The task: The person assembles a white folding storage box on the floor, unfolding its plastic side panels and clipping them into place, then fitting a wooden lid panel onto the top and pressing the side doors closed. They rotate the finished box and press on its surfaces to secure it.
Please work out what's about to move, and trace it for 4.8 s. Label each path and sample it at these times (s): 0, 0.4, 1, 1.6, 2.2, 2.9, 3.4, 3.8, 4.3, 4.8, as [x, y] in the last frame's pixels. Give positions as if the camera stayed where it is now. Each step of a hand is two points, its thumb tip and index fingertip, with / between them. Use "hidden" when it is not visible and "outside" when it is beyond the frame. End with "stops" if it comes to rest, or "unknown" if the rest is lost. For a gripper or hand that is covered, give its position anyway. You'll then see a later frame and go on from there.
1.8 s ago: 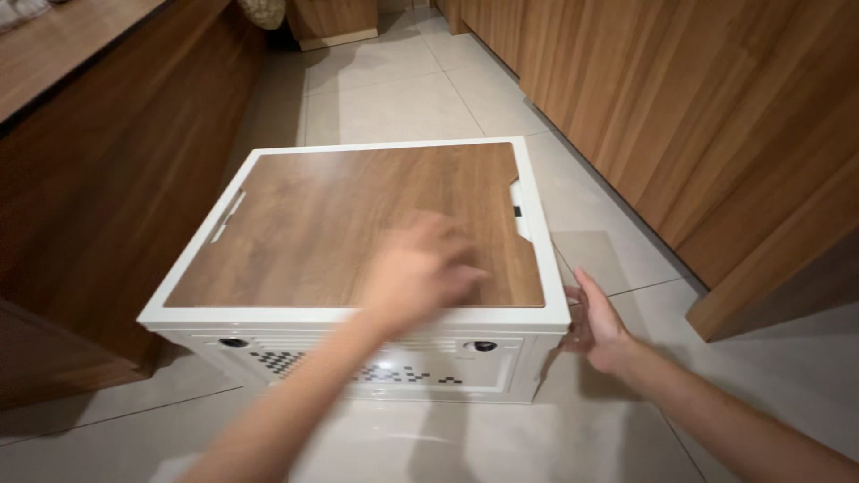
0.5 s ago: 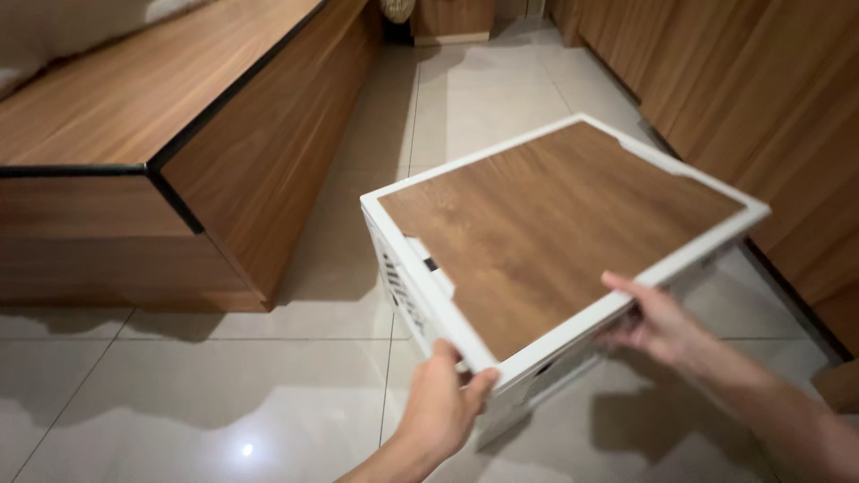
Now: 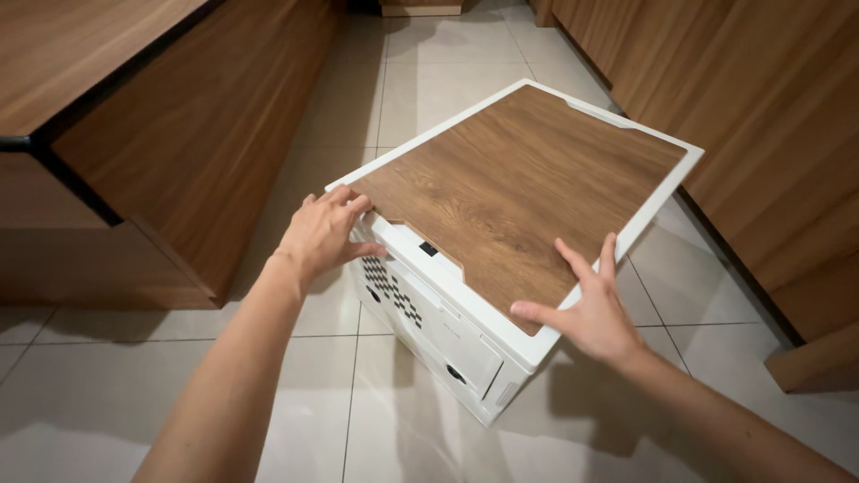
white storage box with wooden lid: [510, 228] [499, 216] [493, 210] [493, 210] [496, 213] [484, 220] [486, 218] [455, 241] [448, 245] [424, 217]
left hand: [375, 259]/[368, 207] [411, 252]/[391, 215] [401, 324]/[391, 301] [362, 337]/[378, 296] [411, 224]/[382, 197] [389, 213]/[320, 238] [464, 257]/[442, 269] [316, 243]/[311, 253] [346, 351]/[298, 275] [373, 225]/[338, 198]
right hand: [521, 314]/[562, 246] [593, 215]/[615, 199] [478, 395]/[496, 357] [521, 413]/[503, 361] [506, 336]/[520, 284] [563, 291]/[563, 260] [538, 299]/[552, 266] [578, 252]/[594, 223] [641, 214]/[647, 233] [576, 361]/[574, 378]

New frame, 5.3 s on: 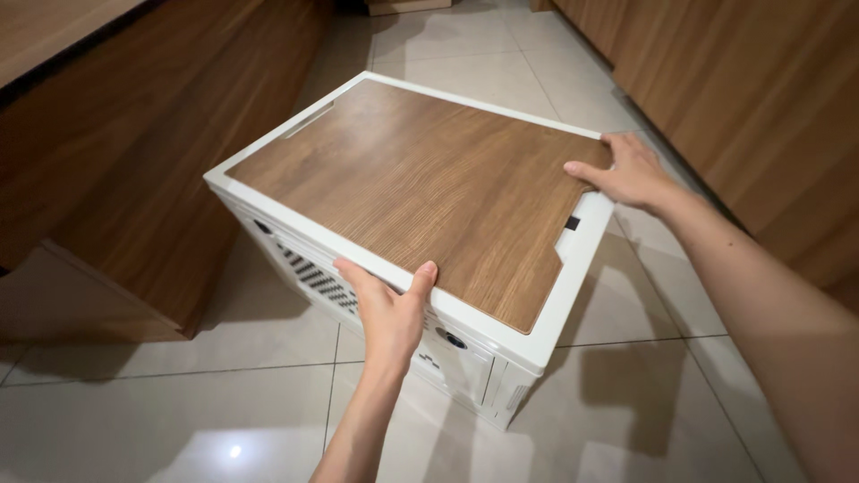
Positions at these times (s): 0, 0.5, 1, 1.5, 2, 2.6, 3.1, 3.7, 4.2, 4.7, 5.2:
white storage box with wooden lid: [416, 228] [472, 229] [506, 226] [515, 209] [515, 209] [507, 234] [500, 246] [452, 297] [495, 260] [515, 275] [531, 275]
left hand: [428, 265]/[338, 256] [362, 239]/[334, 198] [464, 407]/[401, 371] [504, 366]/[435, 348] [457, 368]/[409, 348] [413, 240]/[376, 239] [326, 263]/[345, 217] [308, 344]/[223, 351] [349, 224]/[304, 216] [389, 327]/[338, 245] [444, 401]/[420, 275]
right hand: [571, 172]/[606, 139] [616, 236]/[658, 206] [617, 366]/[676, 314] [623, 345]/[673, 307] [598, 342]/[631, 311] [656, 209]/[665, 212] [698, 318]/[714, 326] [651, 170]/[681, 130] [700, 221]/[767, 213] [745, 265]/[780, 227] [640, 289]/[659, 221]

